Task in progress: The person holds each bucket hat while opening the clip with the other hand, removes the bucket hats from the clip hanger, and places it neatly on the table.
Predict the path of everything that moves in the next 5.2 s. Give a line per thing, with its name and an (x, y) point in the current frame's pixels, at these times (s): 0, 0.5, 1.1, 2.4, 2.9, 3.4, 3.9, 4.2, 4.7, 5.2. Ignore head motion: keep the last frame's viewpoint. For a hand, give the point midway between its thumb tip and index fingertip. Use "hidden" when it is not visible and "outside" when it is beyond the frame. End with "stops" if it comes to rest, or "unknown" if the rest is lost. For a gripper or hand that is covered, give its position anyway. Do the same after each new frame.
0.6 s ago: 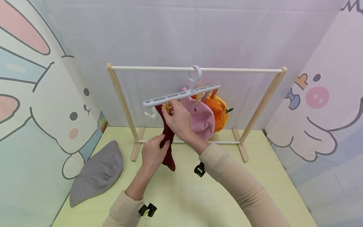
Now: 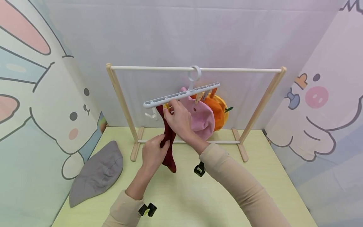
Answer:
maroon bucket hat: (169, 139) (169, 140) (169, 149) (161, 156) (156, 157) (152, 158) (148, 159) (147, 160) (150, 158) (154, 159)
left hand: (167, 142) (166, 143) (163, 146) (156, 152) (151, 153) (147, 154) (144, 153) (142, 153) (144, 150) (147, 149)

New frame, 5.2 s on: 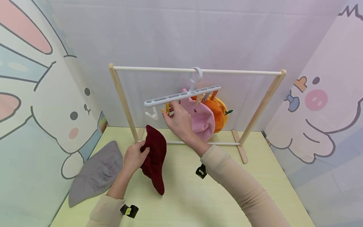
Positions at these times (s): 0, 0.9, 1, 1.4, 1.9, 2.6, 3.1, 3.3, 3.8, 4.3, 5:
maroon bucket hat: (154, 159) (158, 163) (157, 163) (154, 166) (151, 168) (147, 170) (146, 171) (146, 171) (146, 172) (149, 172) (149, 175)
left hand: (147, 149) (150, 152) (149, 152) (145, 153) (141, 155) (136, 159) (132, 163) (131, 163) (129, 164) (130, 167) (128, 176)

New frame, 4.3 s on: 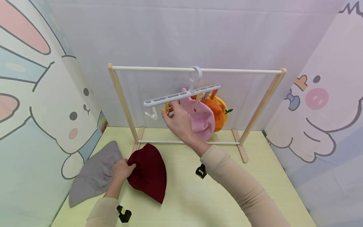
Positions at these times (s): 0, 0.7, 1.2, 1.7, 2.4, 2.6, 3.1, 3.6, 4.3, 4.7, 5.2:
maroon bucket hat: (149, 172) (149, 175) (147, 176) (145, 176) (144, 176) (144, 176) (144, 176) (144, 176) (149, 181) stops
left hand: (129, 167) (128, 176) (125, 178) (123, 176) (123, 176) (123, 176) (123, 175) (121, 173) (135, 165) (144, 163) (153, 162)
right hand: (164, 109) (164, 109) (164, 109) (163, 108) (161, 106) (160, 105) (159, 104) (162, 105) (169, 108) (174, 109) (184, 113)

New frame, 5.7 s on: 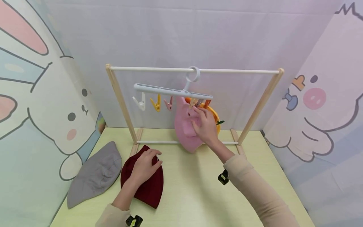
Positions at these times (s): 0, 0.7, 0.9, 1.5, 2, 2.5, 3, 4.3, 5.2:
pink bucket hat: (188, 126) (188, 126) (190, 126) (189, 125) (190, 124) (191, 125) (192, 128) (192, 137) (190, 140)
left hand: (160, 161) (170, 152) (173, 149) (179, 144) (183, 138) (187, 137) (189, 130) (192, 111) (193, 106)
right hand: (194, 115) (202, 117) (203, 118) (203, 122) (203, 123) (204, 124) (204, 126) (201, 132) (197, 137)

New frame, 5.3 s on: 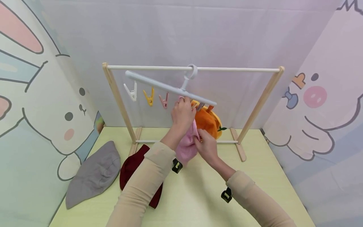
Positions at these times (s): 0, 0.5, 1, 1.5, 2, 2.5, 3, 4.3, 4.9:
pink bucket hat: (188, 142) (186, 142) (187, 143) (187, 144) (186, 145) (186, 150) (184, 162) (179, 172) (180, 173)
right hand: (196, 137) (193, 139) (194, 142) (194, 144) (192, 146) (193, 145) (190, 148) (187, 154) (190, 155)

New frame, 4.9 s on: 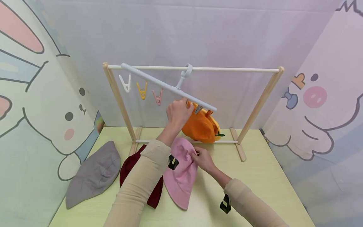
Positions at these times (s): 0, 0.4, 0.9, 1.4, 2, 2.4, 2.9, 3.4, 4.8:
right hand: (190, 155) (194, 160) (196, 165) (200, 168) (205, 165) (203, 165) (201, 163) (202, 157) (201, 147)

